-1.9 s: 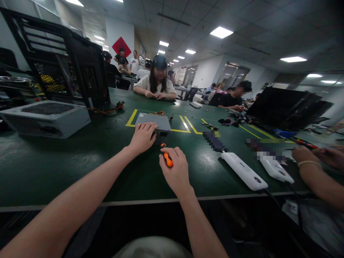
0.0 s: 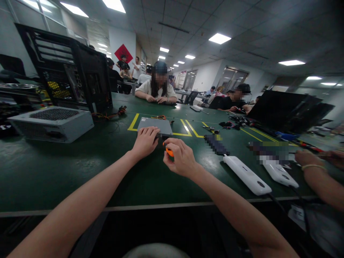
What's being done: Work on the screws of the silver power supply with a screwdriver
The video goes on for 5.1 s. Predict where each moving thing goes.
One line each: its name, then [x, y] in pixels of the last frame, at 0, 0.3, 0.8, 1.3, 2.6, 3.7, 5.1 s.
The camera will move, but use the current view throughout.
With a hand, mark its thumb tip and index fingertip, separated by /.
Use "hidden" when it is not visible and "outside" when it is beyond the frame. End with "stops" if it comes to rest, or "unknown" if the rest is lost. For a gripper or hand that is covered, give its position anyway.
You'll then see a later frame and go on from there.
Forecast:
orange and black screwdriver: [168, 149] [169, 148] [170, 147] [168, 145] [169, 151] [168, 158] [167, 158]
right hand: [166, 154]/[163, 149] [164, 152]/[166, 150] [167, 150]/[169, 145] [168, 151]/[166, 149] [168, 155]/[165, 153] [163, 163]/[165, 163] [161, 165]/[164, 162]

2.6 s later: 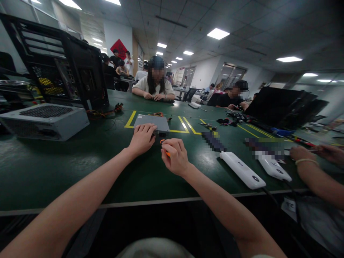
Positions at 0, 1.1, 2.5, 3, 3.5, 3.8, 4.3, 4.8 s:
orange and black screwdriver: [164, 147] [164, 154] [164, 154] [164, 154] [163, 155] [164, 153] [165, 155] [165, 148]
right hand: [164, 152]/[161, 149] [159, 159]/[161, 159] [157, 162]/[160, 159] [157, 162]/[161, 160] [157, 160]/[160, 158] [157, 160]/[161, 157] [160, 157]/[162, 155] [165, 150]/[166, 148]

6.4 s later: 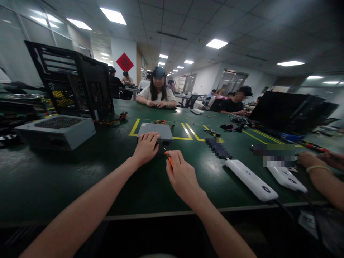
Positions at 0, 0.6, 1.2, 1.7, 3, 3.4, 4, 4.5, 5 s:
right hand: [168, 162]/[165, 155] [169, 165]/[163, 157] [166, 159]/[167, 153] [171, 159]/[172, 152] [167, 162]/[166, 162] [167, 160]/[167, 159] [172, 156]/[171, 151] [170, 156]/[173, 151] [165, 161]/[168, 157]

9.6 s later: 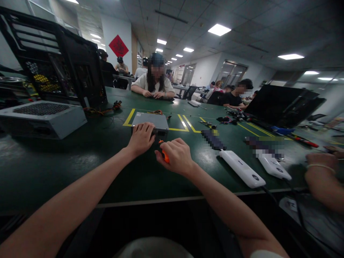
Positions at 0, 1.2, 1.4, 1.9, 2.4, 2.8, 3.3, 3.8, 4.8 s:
right hand: [157, 152]/[161, 151] [159, 157]/[159, 152] [158, 160]/[158, 156] [159, 154]/[160, 151] [162, 152]/[162, 147] [158, 157]/[160, 152] [158, 156]/[159, 151] [163, 154]/[163, 151] [162, 156]/[161, 154]

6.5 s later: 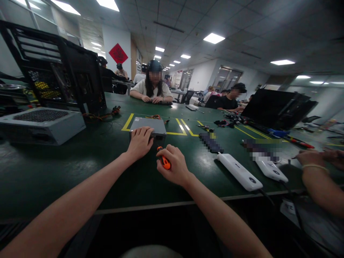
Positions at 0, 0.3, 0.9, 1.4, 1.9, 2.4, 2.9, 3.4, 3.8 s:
right hand: [159, 161]/[158, 157] [160, 160]/[159, 156] [157, 159]/[158, 156] [161, 157]/[161, 152] [159, 159]/[159, 154] [156, 162]/[156, 158] [156, 162]/[156, 159] [154, 163]/[156, 161] [150, 166]/[154, 162]

